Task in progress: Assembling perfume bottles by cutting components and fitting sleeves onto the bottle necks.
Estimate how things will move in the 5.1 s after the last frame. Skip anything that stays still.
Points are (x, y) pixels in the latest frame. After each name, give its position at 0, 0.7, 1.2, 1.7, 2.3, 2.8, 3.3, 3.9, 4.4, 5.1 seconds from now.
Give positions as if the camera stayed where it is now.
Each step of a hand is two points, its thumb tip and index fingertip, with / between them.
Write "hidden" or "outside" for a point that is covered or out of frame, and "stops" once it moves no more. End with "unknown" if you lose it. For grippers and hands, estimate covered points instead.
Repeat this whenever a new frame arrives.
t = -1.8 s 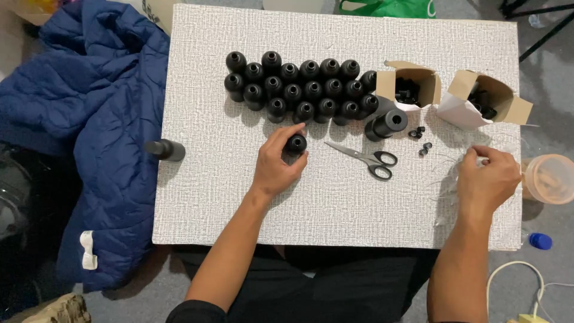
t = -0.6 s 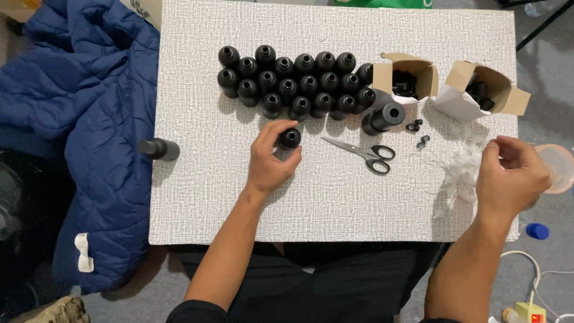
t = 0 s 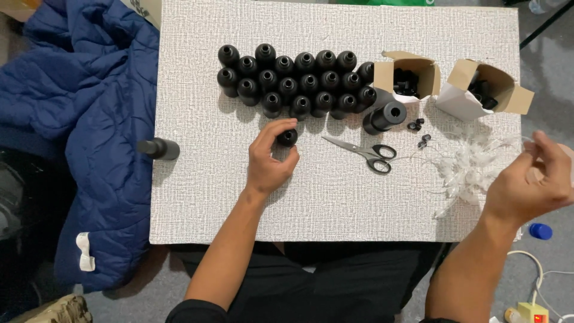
clear spray pump with dip tube: (531, 153) (467, 148) (324, 157) (318, 157) (304, 161) (305, 162) (303, 162) (322, 162) (326, 170) (313, 194)
black-handled scissors: (367, 154) (367, 154) (367, 154) (367, 154) (366, 157) (365, 157) (359, 154) (356, 150) (356, 150) (360, 155)
left hand: (294, 146)/(295, 124) (311, 170)/(304, 158) (324, 161)/(329, 146) (318, 157)/(324, 150) (320, 161)/(321, 158) (321, 161)/(323, 160) (319, 158)/(322, 154) (317, 162)/(323, 163) (314, 165)/(321, 171) (320, 161)/(322, 159)
right hand: (541, 144)/(538, 133) (484, 144)/(497, 144) (326, 152)/(330, 150) (336, 151)/(335, 151) (382, 164)/(382, 155) (384, 167)/(386, 159) (371, 169)/(375, 165) (324, 160)/(324, 161) (328, 167)/(327, 169) (377, 166)/(384, 154)

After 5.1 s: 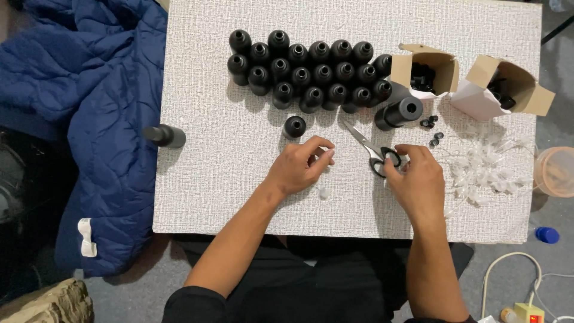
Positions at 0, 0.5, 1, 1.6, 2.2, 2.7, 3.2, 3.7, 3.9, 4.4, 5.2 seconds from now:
clear spray pump with dip tube: (323, 188) (323, 189) (334, 181) (319, 169) (320, 170) (319, 171) (320, 172) (362, 170) (373, 164) (370, 177) (357, 185)
black-handled scissors: (372, 151) (372, 151) (361, 170) (328, 156) (328, 158) (328, 158) (328, 158) (356, 155) (366, 153) (364, 171) (364, 178)
left hand: (331, 156)/(333, 153) (331, 154)/(329, 154) (328, 151)/(329, 152) (314, 137)/(314, 145) (320, 140)/(320, 148) (321, 141)/(320, 149) (321, 141)/(320, 149) (323, 143)/(321, 151) (325, 144)/(326, 147) stops
right hand: (388, 162)/(396, 151) (379, 171)/(386, 161) (346, 193)/(353, 181) (314, 179)/(322, 173) (316, 177)/(323, 176) (316, 175)/(320, 175) (314, 177)/(322, 178) (345, 170)/(348, 167) (356, 169)/(371, 158) (350, 195)/(371, 170) (375, 194)/(379, 165)

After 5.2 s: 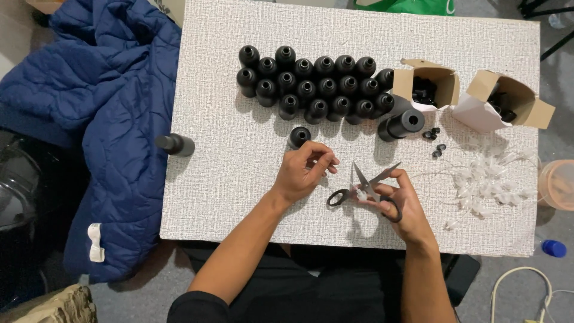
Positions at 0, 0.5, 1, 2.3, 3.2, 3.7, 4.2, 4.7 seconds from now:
small black bottle: (300, 137) (300, 137) (300, 137) (295, 131) (321, 156) (301, 145) (304, 147) (307, 149)
clear spray pump with dip tube: (361, 194) (350, 194) (342, 202) (360, 159) (336, 147) (377, 138) (384, 145) (377, 145)
black-handled scissors: (368, 187) (386, 176) (375, 163) (387, 160) stops
left hand: (333, 154)/(332, 155) (331, 155)/(331, 157) (332, 155)/(331, 157) (309, 138)/(289, 119) (328, 161)/(319, 143) (316, 149)/(311, 131) (323, 151)/(313, 133) (328, 154)/(318, 134)
right hand: (379, 203)/(383, 175) (392, 191)/(404, 186) (372, 184)/(378, 184) (362, 161)/(356, 152) (336, 151)/(338, 135) (384, 138)/(391, 131) (386, 148)/(398, 146) (382, 148)/(390, 142)

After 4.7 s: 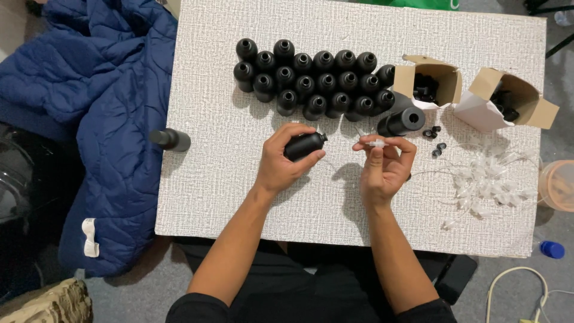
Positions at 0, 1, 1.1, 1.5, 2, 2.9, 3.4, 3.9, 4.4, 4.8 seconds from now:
small black bottle: (304, 146) (309, 154) (309, 154) (308, 153) (309, 154) (310, 151) (309, 153) stops
clear spray pump with dip tube: (375, 144) (359, 145) (358, 144) (349, 148) (339, 150) (334, 150) (333, 153) (332, 155) (331, 156) (326, 154)
left hand: (324, 153)/(315, 132) (328, 164)/(325, 142) (328, 163)/(325, 141) (326, 162)/(323, 141) (330, 168)/(322, 140) (327, 164)/(322, 140) (328, 164)/(324, 141) (329, 167)/(323, 145) (330, 166)/(330, 151) (329, 158)/(328, 148)
right hand: (380, 147)/(389, 141) (361, 145)/(372, 140) (360, 145)/(369, 140) (350, 149)/(360, 143) (339, 153)/(347, 147) (336, 151)/(338, 144) (332, 155)/(335, 146) (330, 158)/(332, 151) (326, 156)/(334, 142) (331, 154)/(334, 143)

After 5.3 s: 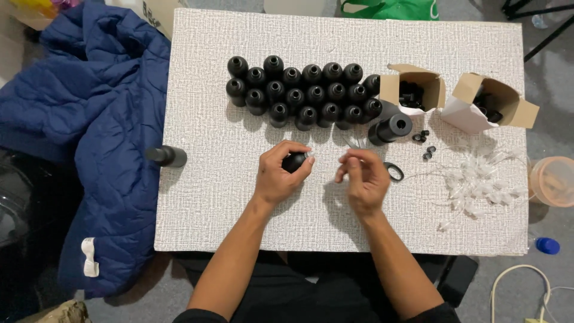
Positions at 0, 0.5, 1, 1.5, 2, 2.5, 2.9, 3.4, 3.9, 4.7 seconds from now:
clear spray pump with dip tube: (309, 154) (304, 148) (301, 149) (307, 150) (279, 139) (314, 157) stops
small black neck sleeve: hidden hidden hidden (348, 143) (323, 161) (325, 154) (322, 154) stops
left hand: (313, 158)/(310, 152) (307, 157)/(307, 139) (303, 155)/(302, 141) (313, 155)/(309, 145) (279, 142)/(286, 136) (319, 163)/(316, 152) (318, 163)/(314, 153) (316, 162)/(310, 149) (322, 165)/(313, 153) (315, 166)/(306, 148)
right hand: (350, 157)/(348, 151) (414, 100)/(411, 96) (405, 101)/(403, 91) (347, 148)/(340, 134) (316, 163)/(320, 154) (323, 159)/(330, 147) (321, 159)/(325, 149) (316, 161)/(321, 150) (322, 158)/(323, 146) (321, 157)/(320, 148)

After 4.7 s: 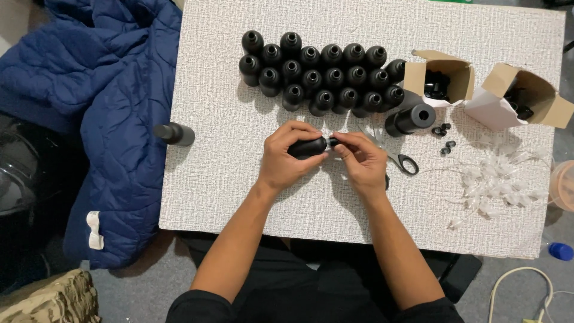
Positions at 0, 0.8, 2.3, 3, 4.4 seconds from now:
left hand: (329, 153)/(321, 134) (326, 159)/(322, 148) (328, 158)/(326, 149) (328, 155)/(323, 144) (327, 153)/(320, 143)
right hand: (336, 145)/(335, 136) (331, 152)/(335, 157) (328, 149)/(332, 153) (332, 150)/(331, 139) (410, 126)/(440, 117)

